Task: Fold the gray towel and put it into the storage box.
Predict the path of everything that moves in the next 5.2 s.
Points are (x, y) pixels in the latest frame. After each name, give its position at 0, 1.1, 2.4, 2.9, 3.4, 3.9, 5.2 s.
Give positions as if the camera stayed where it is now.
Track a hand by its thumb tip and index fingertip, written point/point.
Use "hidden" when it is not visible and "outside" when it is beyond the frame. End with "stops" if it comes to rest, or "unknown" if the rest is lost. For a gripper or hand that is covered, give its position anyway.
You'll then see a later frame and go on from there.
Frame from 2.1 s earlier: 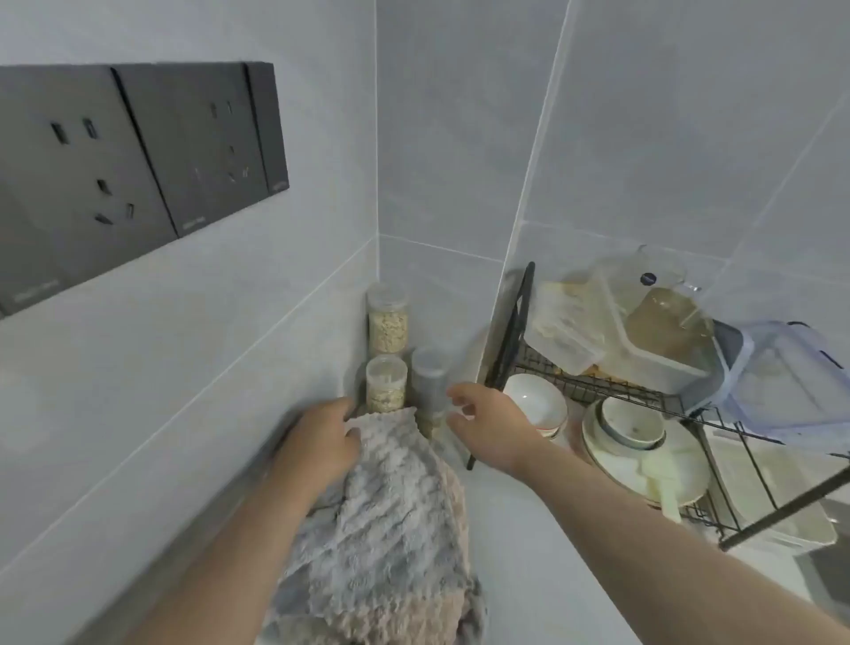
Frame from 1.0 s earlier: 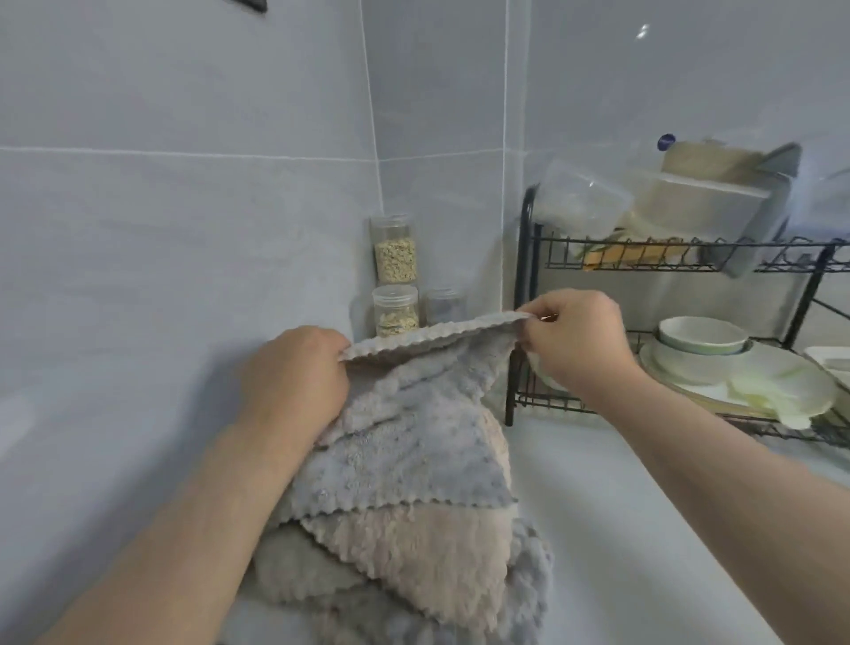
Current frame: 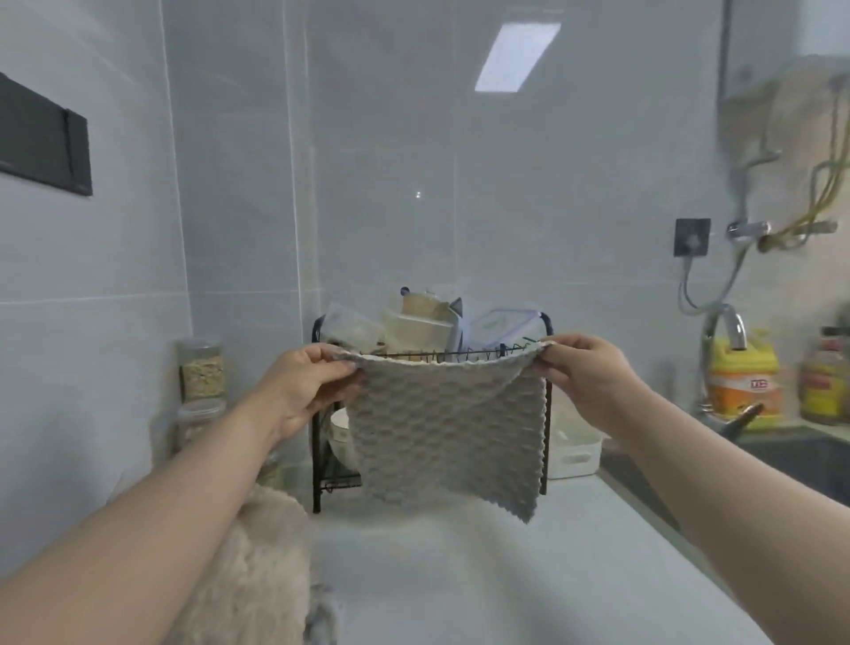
gray towel: (449, 432) (467, 616) (466, 606) (476, 621) (482, 644) outside (530, 643)
left hand: (353, 373)/(349, 361) outside/(426, 605) (381, 510)/(379, 515) (373, 550)/(376, 548) outside outside outside/(488, 577)
right hand: (538, 351)/(537, 347) outside/(535, 585) (523, 492)/(527, 496) (571, 535)/(580, 535) (617, 636)/(618, 631) outside (617, 593)/(591, 570)

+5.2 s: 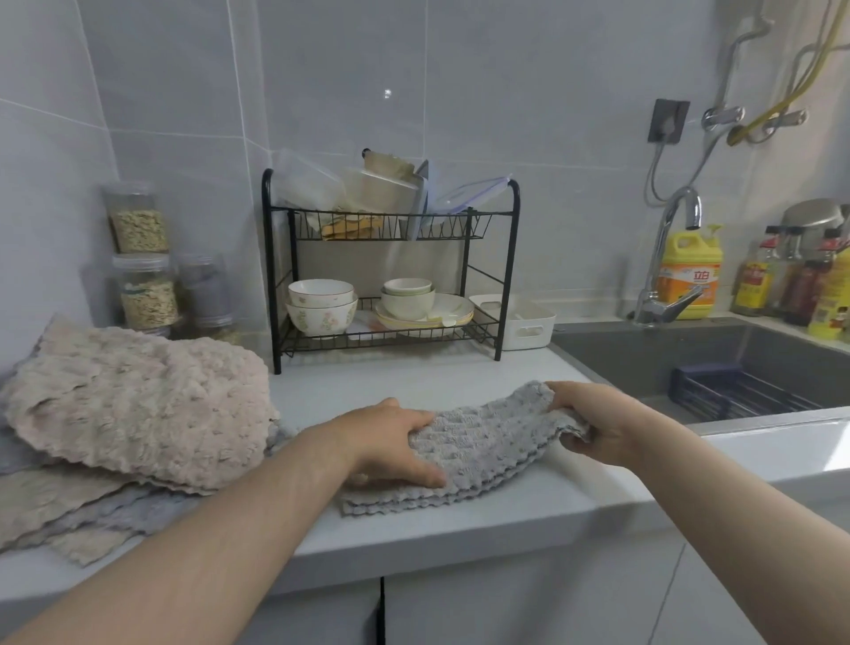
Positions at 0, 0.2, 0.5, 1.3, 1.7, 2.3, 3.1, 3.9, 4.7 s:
gray towel: (471, 450) (495, 436) (509, 442) (484, 428) (446, 441) (439, 419) (426, 432) (425, 437) (426, 428)
left hand: (449, 481)/(437, 409) (477, 486)/(454, 414) (469, 426)/(445, 375) (323, 428)/(337, 409) (359, 413)/(350, 420) (405, 417)/(417, 400) (381, 436)/(397, 402) (399, 447)/(392, 409) (380, 427)/(373, 401)
right hand: (551, 413)/(530, 400) (572, 403)/(549, 363) (594, 383)/(563, 354) (400, 451)/(405, 418) (485, 400)/(510, 418) (480, 392)/(461, 358) (467, 431)/(460, 411) (469, 457)/(458, 419) (467, 429)/(466, 402)

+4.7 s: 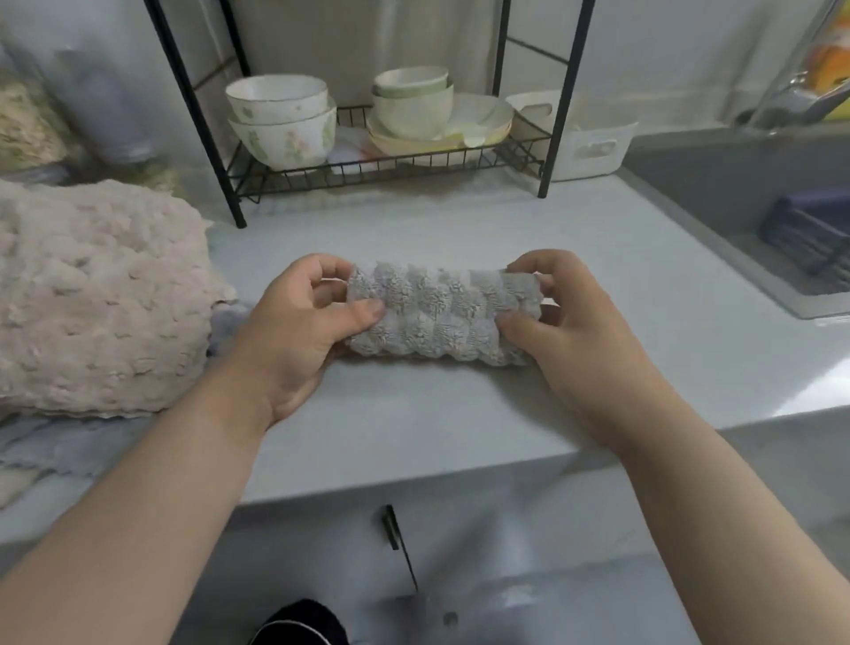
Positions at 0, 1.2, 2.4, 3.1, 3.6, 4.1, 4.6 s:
gray towel: (442, 314) hidden hidden hidden hidden outside outside

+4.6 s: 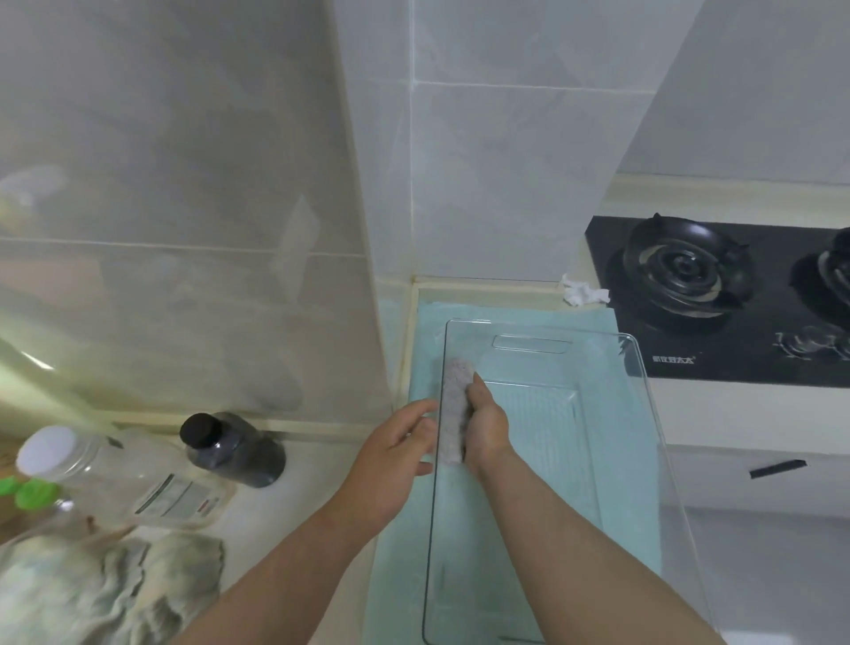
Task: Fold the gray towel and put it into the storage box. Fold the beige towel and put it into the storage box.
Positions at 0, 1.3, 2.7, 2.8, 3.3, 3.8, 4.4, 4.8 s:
gray towel: (456, 408) (445, 544) hidden hidden hidden hidden hidden hidden
left hand: (426, 418)/(441, 400) (234, 488)/(282, 459) unknown
right hand: (463, 389)/(458, 377) (434, 424)/(406, 370) unknown

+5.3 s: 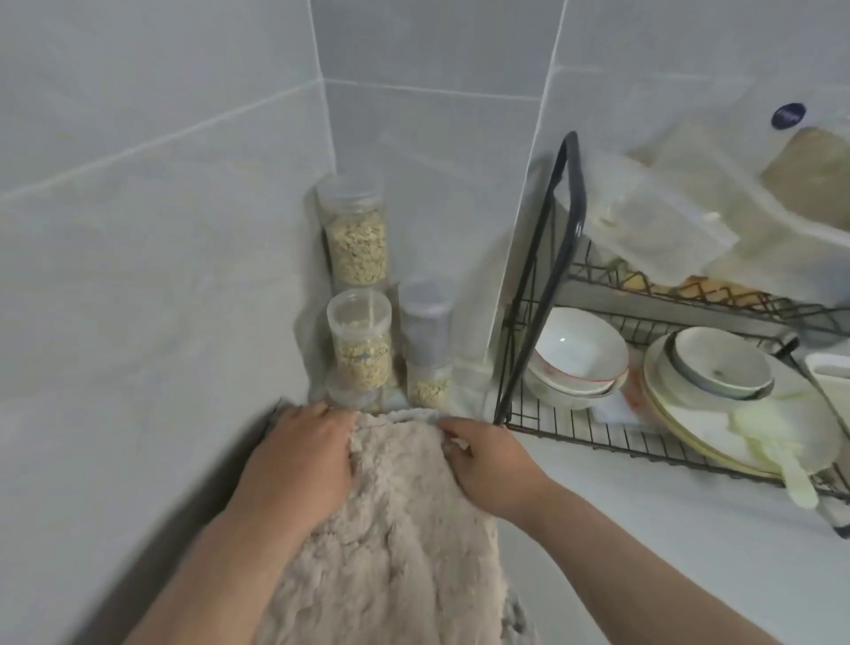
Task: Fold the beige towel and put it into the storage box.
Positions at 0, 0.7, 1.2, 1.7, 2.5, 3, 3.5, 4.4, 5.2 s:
beige towel: (392, 545) outside outside outside outside outside outside outside outside
left hand: (346, 441)/(349, 438) (289, 458)/(304, 459) (375, 566)/(349, 572) (745, 509)/(789, 553) outside outside outside (586, 519)/(604, 529) outside
right hand: (450, 440)/(428, 432) (582, 497)/(552, 493) outside outside outside outside outside outside outside

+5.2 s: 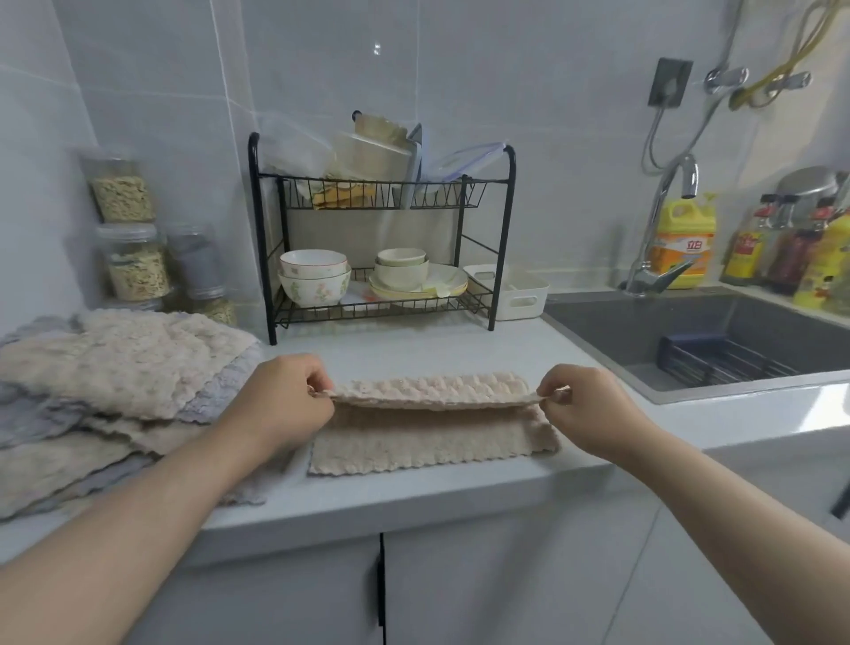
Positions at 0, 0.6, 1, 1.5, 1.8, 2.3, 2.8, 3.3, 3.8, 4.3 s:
beige towel: (432, 419) (428, 427) (431, 424) (470, 419) (508, 401) (475, 410) (475, 396) (452, 409) (441, 393) (409, 388)
left hand: (321, 396)/(332, 396) (298, 461)/(318, 463) (340, 453)/(323, 469) (461, 436)/(438, 372) (507, 435)/(473, 375) (349, 392)/(331, 398) (350, 393)/(331, 402) (347, 383)/(332, 400) (407, 390)/(406, 378) (381, 390)/(390, 368)
right hand: (554, 403)/(539, 399) (559, 448)/(543, 456) (531, 393)/(536, 396) (530, 383)/(518, 335) (567, 367)/(551, 324) (493, 340)/(478, 306) (397, 415)/(403, 385) (479, 394)/(505, 398) (469, 360)/(465, 315) (432, 381)/(430, 375)

